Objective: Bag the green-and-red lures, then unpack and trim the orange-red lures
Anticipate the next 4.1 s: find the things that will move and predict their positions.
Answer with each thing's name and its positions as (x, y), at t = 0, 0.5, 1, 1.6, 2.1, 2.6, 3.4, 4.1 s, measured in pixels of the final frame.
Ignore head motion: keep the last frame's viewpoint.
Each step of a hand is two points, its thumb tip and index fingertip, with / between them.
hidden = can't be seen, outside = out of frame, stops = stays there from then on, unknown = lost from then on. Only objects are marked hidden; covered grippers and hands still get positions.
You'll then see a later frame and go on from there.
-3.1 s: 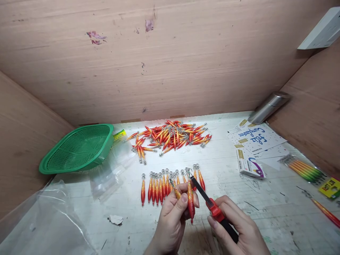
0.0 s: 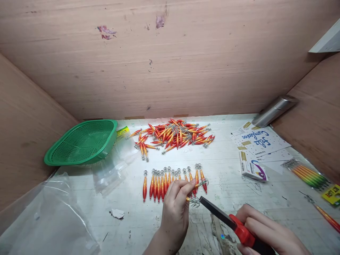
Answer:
red-and-black pliers: hidden hidden (237, 210) (231, 206) (220, 188) (213, 187) (210, 180) (211, 181)
pair of orange-red squid lures: (191, 193) (191, 193) (194, 199) (195, 202) (199, 203) stops
left hand: (186, 194)/(198, 181) (187, 195)/(197, 182) (197, 198)/(202, 198) (200, 201)/(204, 207) (204, 202)/(208, 209) (206, 204)/(207, 212) (207, 202)/(204, 214) (206, 202)/(208, 207)

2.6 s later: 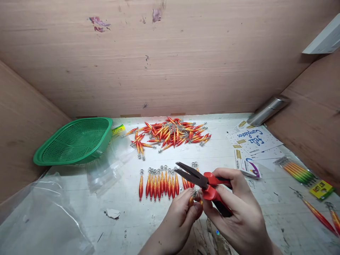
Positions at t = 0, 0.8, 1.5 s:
red-and-black pliers: (208, 186) (205, 178) (207, 179)
right hand: (209, 193)/(210, 201) (205, 189)/(202, 191) (205, 188)/(203, 191)

